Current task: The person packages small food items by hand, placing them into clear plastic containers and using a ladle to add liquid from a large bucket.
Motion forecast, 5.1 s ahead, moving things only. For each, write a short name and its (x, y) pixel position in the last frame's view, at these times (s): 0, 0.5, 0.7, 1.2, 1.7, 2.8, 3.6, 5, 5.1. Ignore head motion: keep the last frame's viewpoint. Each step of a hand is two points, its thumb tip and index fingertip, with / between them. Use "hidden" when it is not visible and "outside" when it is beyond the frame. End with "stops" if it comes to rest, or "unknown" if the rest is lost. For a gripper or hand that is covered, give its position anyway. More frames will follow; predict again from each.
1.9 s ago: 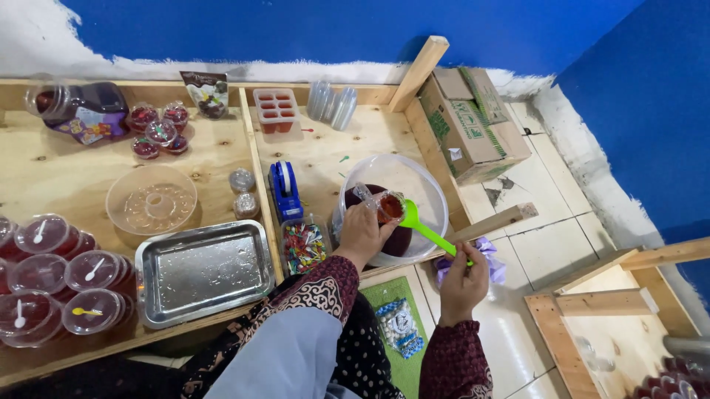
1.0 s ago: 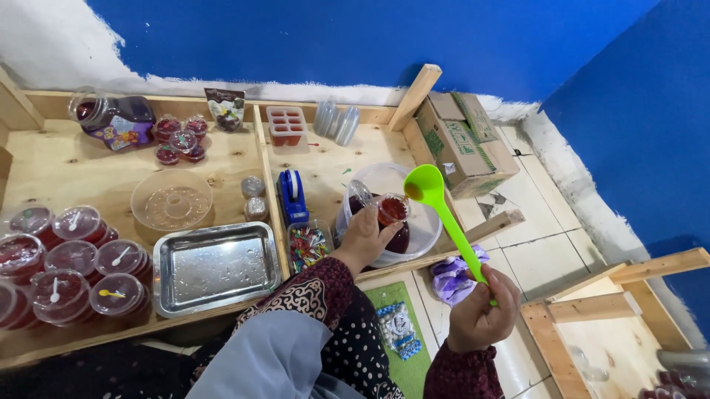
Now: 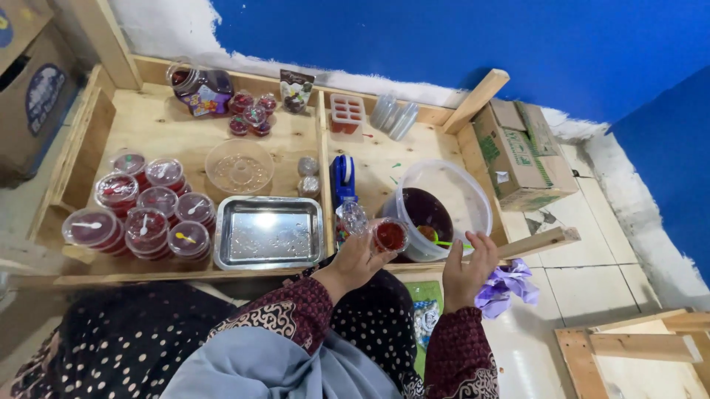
small clear lidded cup of red jelly: (389, 235) (348, 260) (338, 262) (314, 258) (305, 252) (282, 243) (279, 239) stops
left hand: (405, 249)/(392, 220) (353, 281)/(346, 245) (339, 281)/(334, 242) (291, 262)/(294, 237) (299, 259)/(297, 241) (274, 239)/(277, 225) (286, 249)/(284, 232) (295, 253)/(294, 235) (303, 270)/(302, 251)
right hand: (457, 240)/(466, 233) (365, 245)/(361, 243) (350, 248)/(347, 250) (328, 249)/(328, 255) (316, 249)/(314, 251) (291, 236)/(293, 240) (289, 235)/(297, 243) (296, 234)/(300, 236) (312, 238)/(314, 237)

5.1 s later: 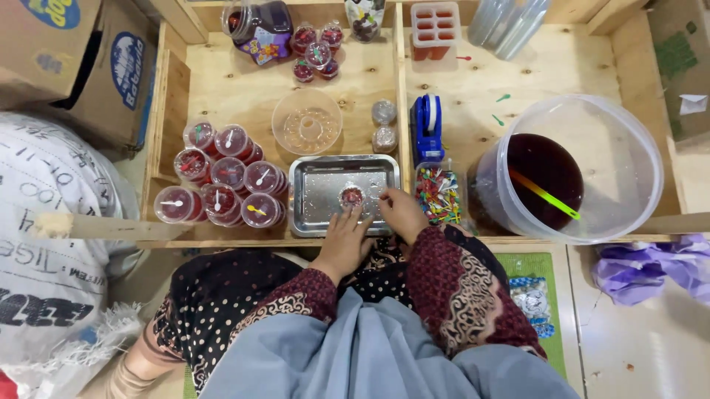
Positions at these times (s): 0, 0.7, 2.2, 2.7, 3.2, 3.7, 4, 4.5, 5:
tiny red plastic spoon: hidden hidden hidden hidden hidden (351, 233) (339, 200) (354, 182) (349, 187)
left hand: (371, 240)/(370, 218) (388, 307)/(388, 263) (373, 290)/(377, 252) (366, 272)/(370, 255) (367, 253)/(369, 243) (352, 239)/(354, 231) (337, 203)/(338, 195) (330, 191)/(325, 181) (338, 197)/(341, 186)
right hand: (381, 202)/(384, 199) (452, 215)/(451, 210) (434, 205)/(438, 203) (413, 214)/(413, 206) (368, 261)/(363, 254) (358, 240)/(357, 233) (341, 206)/(339, 201) (358, 182)/(357, 178) (358, 191)/(359, 186)

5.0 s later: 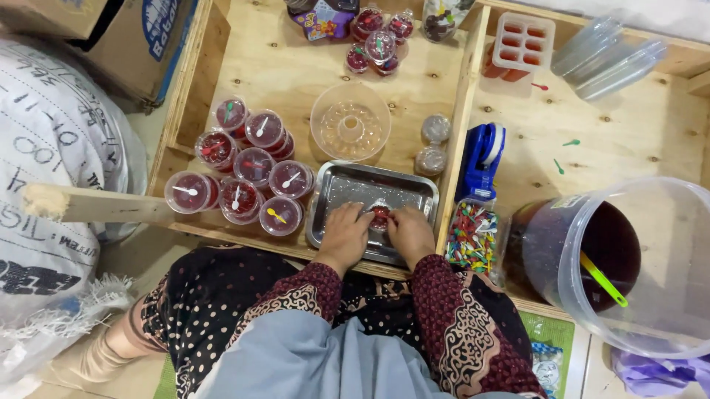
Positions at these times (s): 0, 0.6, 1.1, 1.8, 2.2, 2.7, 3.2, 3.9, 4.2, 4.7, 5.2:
right hand: (389, 223)/(391, 217) (385, 220)/(390, 213) (477, 190)/(482, 184) (484, 188)/(488, 186) (483, 187)/(483, 187) (491, 190)/(490, 195) (482, 203)/(482, 206) (479, 207)/(479, 213) (449, 209)/(448, 208) (390, 217)/(390, 217) (383, 217)/(383, 216)

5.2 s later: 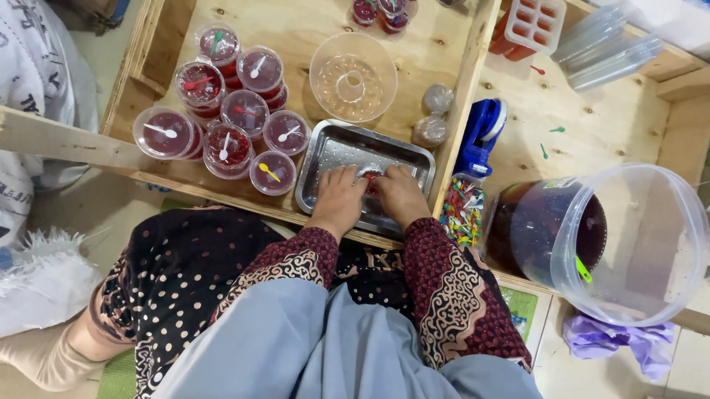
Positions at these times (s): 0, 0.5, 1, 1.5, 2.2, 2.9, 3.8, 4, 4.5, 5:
small clear lidded cup of red jelly: (371, 182) (369, 177) (370, 176) (373, 178) (372, 179) (371, 179) (372, 179) (372, 177) (373, 181) (371, 203)
left hand: (360, 189)/(365, 182) (361, 190)/(371, 187) (360, 190)/(369, 185) (358, 193)/(369, 185) (356, 197)/(370, 180) (359, 198)/(368, 184) (359, 199)/(369, 181) (358, 197)/(369, 180) (360, 193)/(372, 181) (357, 231)/(364, 212)
right hand: (378, 186)/(377, 185) (377, 184)/(379, 185) (374, 187)/(378, 184) (377, 186)/(385, 180) (378, 183)/(385, 186) (378, 183)/(387, 190) (380, 178)/(389, 175) (378, 178)/(389, 175) (380, 182)/(383, 176) (381, 197)/(382, 192)

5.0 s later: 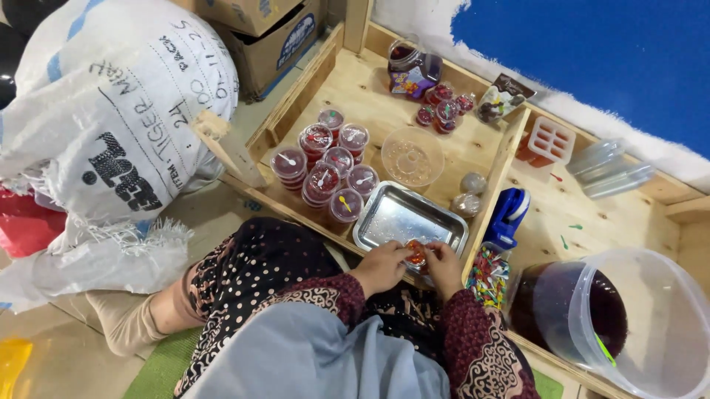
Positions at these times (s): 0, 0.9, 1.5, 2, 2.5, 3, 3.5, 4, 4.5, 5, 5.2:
small clear lidded cup of red jelly: (416, 253) (401, 213) (358, 159) (353, 157) (354, 158) (345, 166) stops
left hand: (404, 266)/(411, 253) (366, 225)/(373, 207) (335, 184)/(335, 182) (334, 194)/(333, 191) (340, 198)/(334, 190) (366, 223)/(368, 214) (401, 303)/(416, 283) (408, 334)/(422, 310) (387, 299)/(396, 271) stops
right hand: (425, 249)/(426, 246) (414, 215)/(416, 211) (365, 160)/(368, 158) (361, 157)/(364, 154) (363, 165)/(368, 157) (385, 222)/(386, 214) (435, 295)/(439, 281) (434, 316)/(437, 303) (436, 309)/(439, 300) (428, 282)/(439, 286) (429, 282)/(440, 288)

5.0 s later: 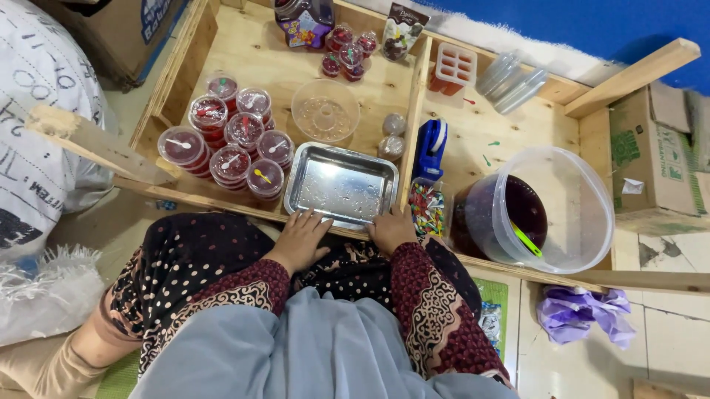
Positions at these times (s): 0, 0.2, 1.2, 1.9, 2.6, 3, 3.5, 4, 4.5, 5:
empty clear cup with hinged lid: (390, 146) (390, 146) (390, 146) (390, 146) (390, 146) (392, 144) (393, 142) (380, 201) (387, 226) (381, 231)
left hand: (328, 252)/(330, 221) (327, 250)/(331, 220) (327, 250)/(332, 220) (351, 223)/(341, 201) (381, 176)/(378, 157) (392, 165)/(389, 143) (384, 156)/(381, 142) (383, 207)/(384, 202) (389, 245)/(376, 215) (398, 250)/(392, 214)
right hand: (367, 224)/(379, 225) (367, 223)/(380, 227) (372, 224)/(376, 221) (371, 219)/(374, 215) (388, 151)/(396, 134) (392, 148)/(398, 128) (398, 148)/(413, 130) (392, 200)/(397, 183) (415, 227)/(405, 213) (416, 236)/(405, 222)

